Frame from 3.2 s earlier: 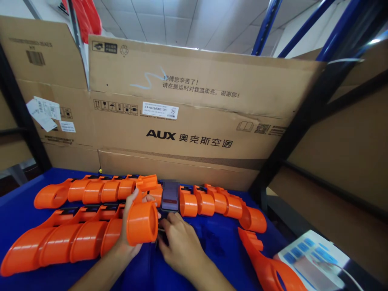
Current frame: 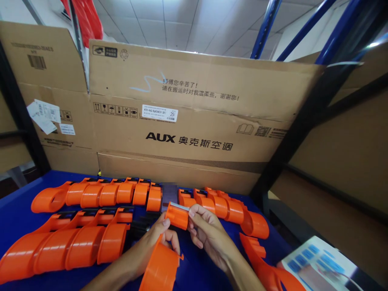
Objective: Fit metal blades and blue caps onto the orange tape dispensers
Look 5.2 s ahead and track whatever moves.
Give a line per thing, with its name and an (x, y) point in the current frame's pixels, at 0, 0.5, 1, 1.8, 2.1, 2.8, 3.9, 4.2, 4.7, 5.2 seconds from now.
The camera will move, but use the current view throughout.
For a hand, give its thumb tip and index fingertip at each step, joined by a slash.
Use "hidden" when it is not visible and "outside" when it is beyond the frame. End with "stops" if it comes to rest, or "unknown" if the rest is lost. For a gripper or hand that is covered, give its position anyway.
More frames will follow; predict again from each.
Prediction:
orange tape dispenser: (164, 255) (155, 237) (165, 245) (166, 256) (165, 258) (165, 258) (166, 255) (167, 257) (167, 258) (172, 265)
serrated metal blade: (181, 207) (160, 187) (167, 193) (174, 205) (173, 204) (172, 204) (170, 205) (171, 205) (172, 206) hidden
black plastic roller piece: hidden hidden (187, 211) (174, 211) (173, 210) (172, 210) (170, 210) (171, 211) (172, 212) (180, 223)
small blue cap: hidden hidden hidden hidden hidden hidden (187, 212) (184, 220) (180, 218) (187, 235)
left hand: (170, 216)/(177, 242) (153, 201)/(162, 221) (162, 207)/(165, 222) (170, 218)/(172, 218) (170, 217)/(171, 219) (170, 216)/(171, 215) (172, 214)/(172, 216) (173, 216)/(173, 216) (174, 217)/(174, 218) (186, 244)/(188, 221)
right hand: (191, 207)/(191, 219) (173, 237)/(167, 236) (190, 216)/(188, 207) (194, 213)/(190, 215) (190, 241)/(191, 230) (187, 242)/(184, 233) (189, 214)/(187, 211) (185, 223)/(186, 228) (188, 222)/(189, 226) (188, 222)/(182, 211)

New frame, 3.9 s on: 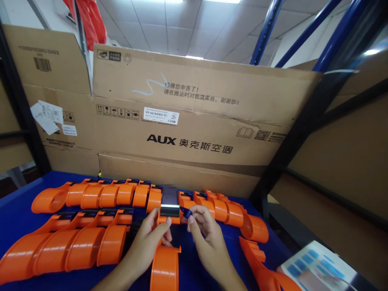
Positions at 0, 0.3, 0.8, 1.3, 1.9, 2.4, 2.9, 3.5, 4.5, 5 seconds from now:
orange tape dispenser: (166, 257) (166, 258) (166, 260) (172, 267) (165, 264) (161, 255) (165, 260) (165, 254) (180, 241) (175, 237)
black plastic roller piece: (170, 212) (171, 212) (172, 214) (180, 225) hidden hidden hidden hidden hidden hidden
small blue cap: (187, 213) (184, 222) (180, 220) (187, 237) (175, 224) (159, 214) (167, 224) (166, 221) (163, 215) hidden
blue plastic flap: hidden hidden hidden hidden hidden hidden (192, 229) (190, 237) (188, 222) (186, 228)
left hand: (173, 216)/(172, 218) (173, 217)/(173, 218) (174, 218)/(174, 220) (186, 246)/(188, 223) (172, 218)/(180, 218) (162, 206)/(172, 209) (170, 215)/(176, 211) (167, 216)/(169, 208) (164, 212)/(161, 199) (165, 222)/(162, 199)
right hand: (189, 216)/(187, 212) (185, 225)/(186, 230) (188, 224)/(189, 228) (188, 223)/(182, 213) (192, 213)/(183, 213) (184, 240)/(181, 243) (197, 210)/(199, 203) (191, 216)/(176, 217) (186, 229)/(181, 208) (184, 241)/(184, 207)

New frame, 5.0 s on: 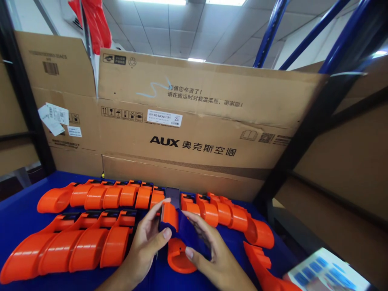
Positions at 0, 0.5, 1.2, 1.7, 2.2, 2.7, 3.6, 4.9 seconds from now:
orange tape dispenser: (178, 241) (177, 219) (182, 253) (175, 242) (211, 257) (248, 272) stops
orange tape dispenser: (222, 212) (222, 212) (222, 212) (222, 212) (222, 212) (222, 212) (223, 202) (154, 236)
serrated metal blade: hidden hidden (174, 201) (164, 195) hidden hidden hidden hidden
black plastic roller piece: hidden hidden (173, 209) (166, 199) hidden hidden hidden hidden
blue plastic flap: (190, 232) (183, 235) (184, 226) (170, 218) hidden hidden hidden hidden
left hand: (169, 226)/(165, 201) (174, 228)/(167, 212) (169, 227)/(171, 206) (161, 206)/(160, 207) (165, 213)/(167, 208) (169, 216)/(167, 209) (170, 216)/(172, 215) (155, 202)/(166, 219)
right hand: (188, 245)/(187, 210) (190, 242)/(183, 219) (197, 232)/(185, 217) (187, 254)/(178, 229) unknown

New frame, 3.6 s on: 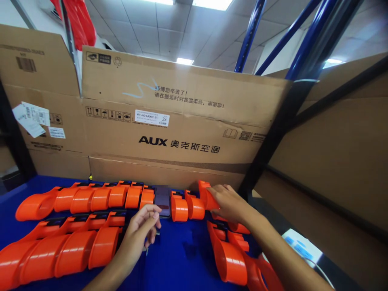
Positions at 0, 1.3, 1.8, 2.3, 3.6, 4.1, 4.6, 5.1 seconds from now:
orange tape dispenser: (208, 196) (143, 232) hidden hidden (147, 243) (128, 226) (136, 233) (155, 248)
serrated metal blade: hidden hidden (180, 200) (178, 202) (159, 197) (136, 184) (145, 187) (159, 197)
left hand: (158, 211)/(161, 211) (143, 200)/(155, 215) unknown
right hand: (216, 205)/(206, 189) (164, 233)/(161, 236) (183, 202)/(180, 206) (180, 201)/(180, 209) (178, 220)/(169, 202) (155, 233)/(144, 222) (154, 228)/(153, 228) (177, 213)/(176, 204)

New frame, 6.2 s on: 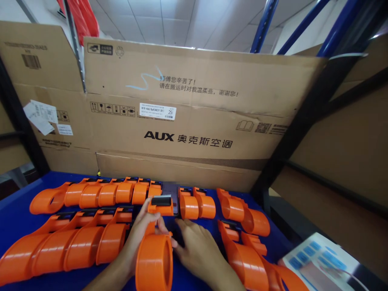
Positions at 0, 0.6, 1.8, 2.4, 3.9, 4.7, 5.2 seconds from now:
orange tape dispenser: (154, 251) (163, 254) (164, 254) (165, 259) hidden (177, 240) (180, 241)
serrated metal blade: (162, 196) (168, 204) (167, 202) hidden hidden hidden hidden
black plastic roller piece: (161, 201) (167, 209) (167, 207) hidden hidden hidden hidden
small blue cap: hidden (184, 223) (175, 217) (178, 224) hidden (165, 210) (165, 213)
blue plastic flap: hidden hidden hidden hidden (173, 217) (184, 213) (186, 219)
left hand: (161, 211)/(163, 205) (170, 214)/(167, 203) (170, 213)/(166, 200) (178, 228)/(179, 209) unknown
right hand: (174, 236)/(175, 225) (184, 222)/(187, 230) (179, 222)/(184, 228) (183, 214)/(184, 209) (175, 219)/(179, 220) (191, 215)/(182, 199) (180, 219)/(178, 200)

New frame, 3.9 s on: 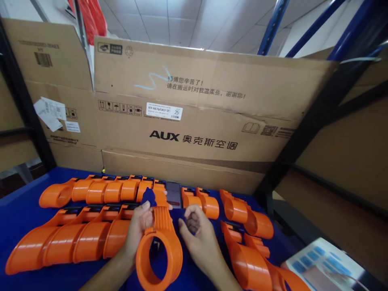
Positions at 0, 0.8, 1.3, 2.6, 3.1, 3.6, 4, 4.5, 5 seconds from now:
orange tape dispenser: hidden (182, 238) (185, 239) (179, 246) (173, 238) (233, 196) (226, 192) (222, 199) (223, 205)
blue plastic flap: (178, 217) (190, 213) (192, 218) (183, 217) (169, 214) hidden hidden hidden hidden
right hand: (180, 218)/(184, 219) (196, 215)/(187, 199) (186, 219)/(183, 200) (194, 215)/(182, 221) (188, 249)/(178, 213) (239, 214)/(232, 185) (229, 204)/(224, 184) (225, 212)/(218, 189) (240, 213)/(227, 192)

